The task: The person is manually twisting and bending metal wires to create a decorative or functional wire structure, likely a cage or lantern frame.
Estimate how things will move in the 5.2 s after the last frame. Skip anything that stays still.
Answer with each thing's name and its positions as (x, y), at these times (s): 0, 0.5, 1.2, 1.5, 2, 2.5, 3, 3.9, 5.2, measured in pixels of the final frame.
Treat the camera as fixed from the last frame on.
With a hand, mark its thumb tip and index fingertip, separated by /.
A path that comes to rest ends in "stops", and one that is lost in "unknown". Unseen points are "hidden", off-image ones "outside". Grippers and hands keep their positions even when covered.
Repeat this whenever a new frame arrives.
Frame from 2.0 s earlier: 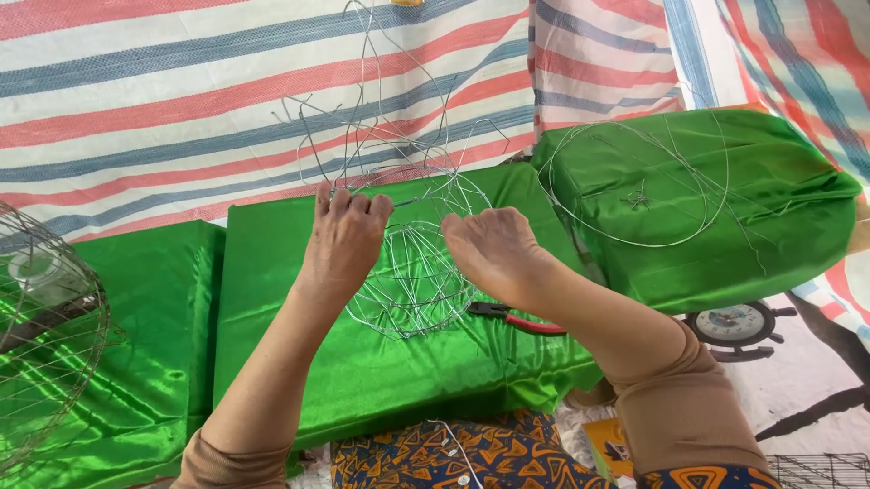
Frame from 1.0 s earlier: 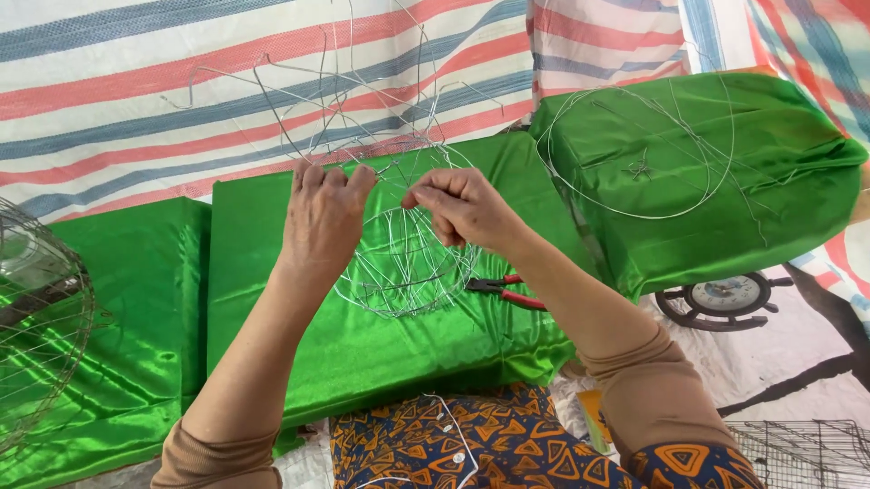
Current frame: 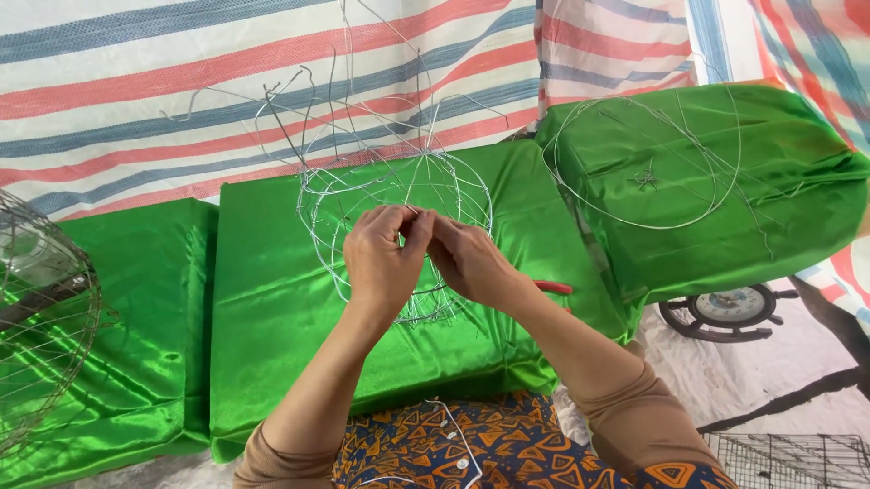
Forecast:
round silver wire cage frame: (401, 231) (407, 230) (406, 231) (406, 231) (400, 231) (403, 230) (406, 225) (404, 225) (419, 219)
left hand: (429, 213)/(422, 223) (390, 209)/(395, 225) (424, 272)/(410, 254) (422, 267)/(413, 256) (416, 213)/(364, 174) (406, 208)/(383, 194) (389, 205)/(393, 198) (419, 205)/(400, 200) (416, 200)/(410, 206)
right hand: (425, 244)/(414, 241) (431, 222)/(405, 200) (417, 229)/(405, 214) (401, 219)/(413, 211) (409, 221)/(414, 217) (415, 232)/(419, 232) (362, 159)/(333, 152) (382, 175)/(371, 171) (382, 139)/(381, 142)

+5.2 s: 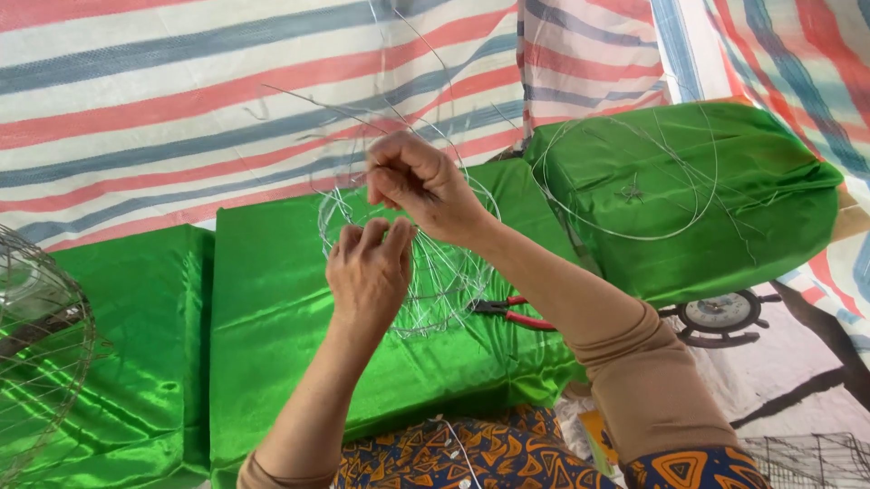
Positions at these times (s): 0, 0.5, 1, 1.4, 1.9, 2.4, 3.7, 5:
round silver wire cage frame: (412, 247) (407, 244) (404, 242) (407, 250) (400, 227) (391, 227) (378, 233) (405, 239)
left hand: (407, 227)/(401, 233) (392, 224)/(390, 239) (393, 224)/(393, 234) (401, 236)/(414, 232) (388, 219)/(407, 194) (394, 210)/(401, 209) (398, 221)/(376, 238) (426, 260)/(402, 262)
right hand: (373, 175)/(372, 178) (379, 198)/(370, 198) (375, 187)/(347, 161) (410, 147)/(378, 122) (430, 263)/(425, 257) (444, 323)/(430, 297) (443, 248)/(423, 241) (439, 198)/(432, 204)

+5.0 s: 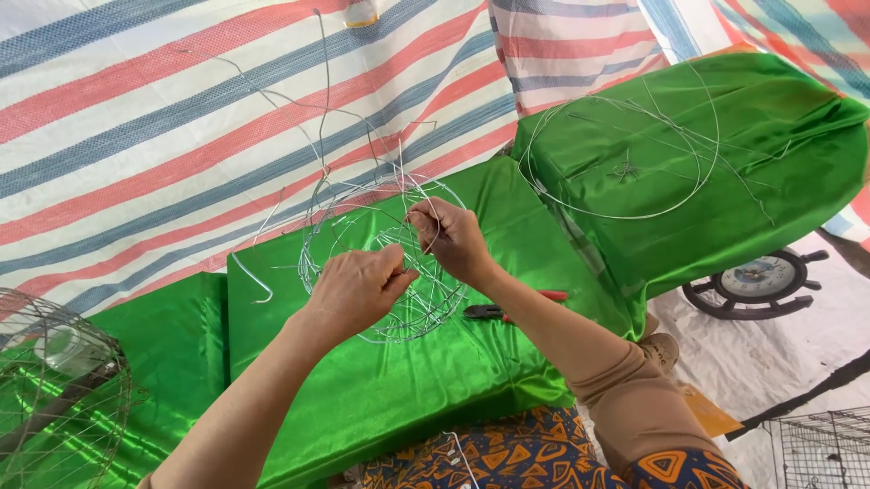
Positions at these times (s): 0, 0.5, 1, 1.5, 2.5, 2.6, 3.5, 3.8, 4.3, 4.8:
round silver wire cage frame: (385, 258) (386, 257) (391, 259) (393, 261) (400, 260) (402, 260) (403, 256) stops
left hand: (408, 275)/(385, 280) (405, 269)/(385, 275) (411, 269)/(398, 271) (416, 279)/(397, 279) (427, 283)/(403, 283) (431, 285)/(406, 286) (413, 265)/(395, 245) (422, 282)/(393, 260) (376, 254)/(400, 265) (381, 253)/(401, 270)
right hand: (412, 214)/(407, 220) (425, 200)/(408, 203) (432, 209)/(448, 226) (431, 211)/(432, 218) (413, 211)/(409, 215) (412, 221)/(411, 223) (426, 200)/(429, 211) (439, 211)/(445, 217) (401, 211)/(419, 214) (393, 238)/(418, 225)

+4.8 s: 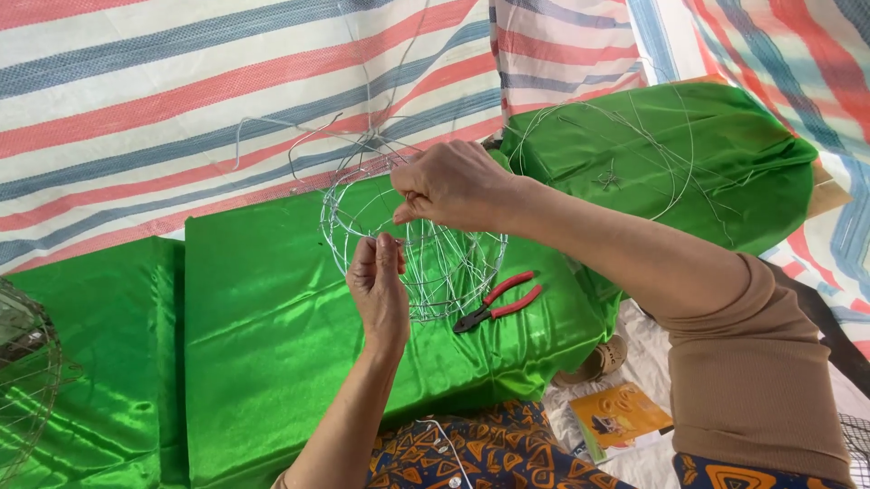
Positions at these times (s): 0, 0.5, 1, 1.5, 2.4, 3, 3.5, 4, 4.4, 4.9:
round silver wire cage frame: (415, 236) (418, 237) (406, 245) (400, 248) (398, 250) (398, 248) (400, 249) (409, 247) (413, 243) (418, 243)
left hand: (383, 231)/(402, 252) (399, 238)/(415, 261) (431, 248)/(424, 263) (418, 251)/(421, 262) (419, 260)/(410, 263) (424, 257)/(402, 251) (418, 258)/(415, 249) (435, 249)/(420, 269) (431, 241)/(423, 235) (426, 239)/(427, 256)
right hand: (398, 217)/(428, 206) (378, 221)/(409, 215) (371, 223)/(405, 227) (364, 231)/(394, 219) (410, 237)/(406, 237) (410, 237)/(417, 229) (390, 233)/(361, 223) (401, 222)/(397, 231) (464, 282)/(459, 270) (432, 273)/(414, 240)

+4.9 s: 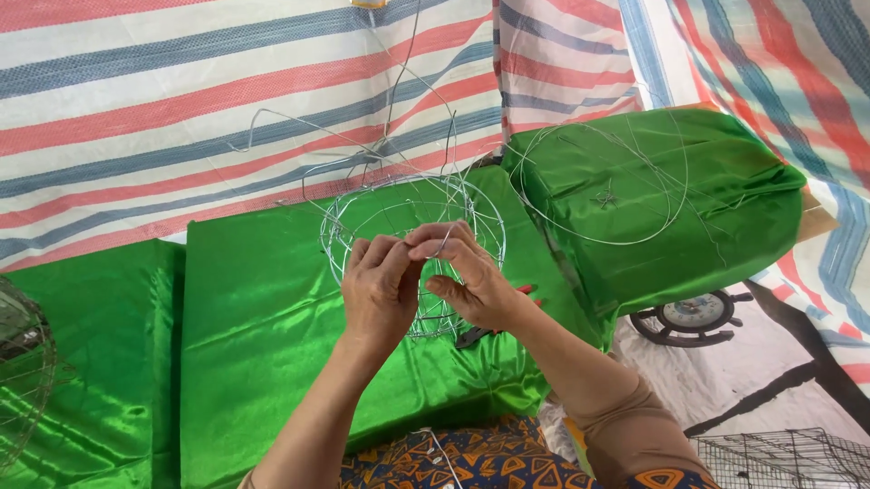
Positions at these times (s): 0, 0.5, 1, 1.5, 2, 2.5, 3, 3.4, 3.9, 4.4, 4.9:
round silver wire cage frame: (413, 251) (414, 262) (414, 259) (408, 263) (397, 268) (395, 269) (396, 271) (392, 272) (408, 266) (407, 268) (412, 273)
left hand: (421, 249)/(421, 264) (406, 296)/(403, 309) (388, 276)/(392, 266) (420, 272)/(388, 261) (413, 271)/(417, 263) (412, 269)/(414, 258) (413, 267)/(418, 264) (399, 262)/(409, 262) (406, 265)/(417, 270) (409, 267)/(420, 251) (426, 268)/(439, 259)
right hand: (425, 281)/(409, 248) (433, 256)/(443, 261) (422, 274)/(421, 276) (430, 260)/(409, 249) (425, 268)/(416, 275) (425, 244)/(429, 251) (413, 252)/(427, 261) (413, 271)/(414, 256) (412, 268)/(422, 256) (443, 240)/(417, 202) (430, 218)/(408, 201)

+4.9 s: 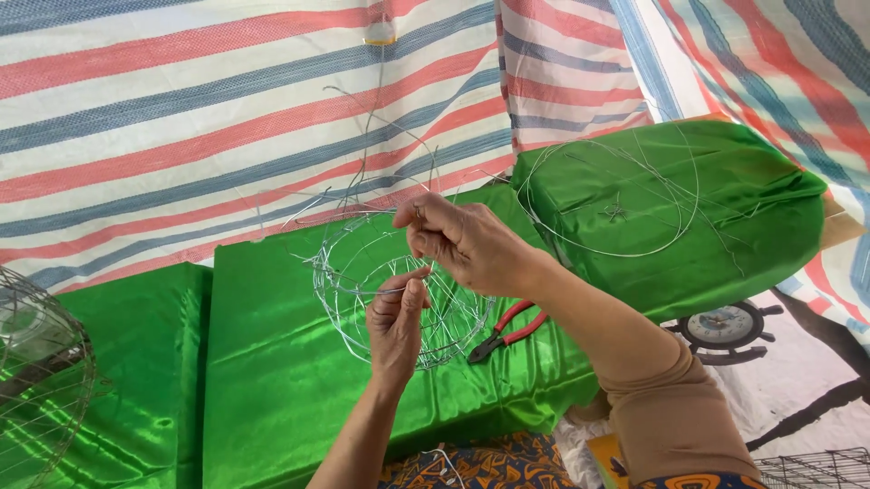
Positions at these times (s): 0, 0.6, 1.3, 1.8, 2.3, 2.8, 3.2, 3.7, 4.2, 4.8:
left hand: (419, 280)/(433, 271) (419, 281)/(428, 273) (436, 287)/(443, 281) (440, 290)/(449, 285) (433, 289)/(442, 283) (401, 286)/(414, 278) (383, 300)/(384, 278) (315, 355)/(269, 334) (378, 356)/(358, 337) (302, 301)/(279, 259)
right hand: (415, 232)/(394, 217) (404, 271)/(391, 257) (408, 231)/(375, 219) (414, 211)/(405, 226) (417, 216)/(410, 219) (498, 229)/(453, 184) (476, 230)/(465, 225) (456, 272)/(459, 242) (462, 279)/(455, 263) (487, 263)/(482, 269)

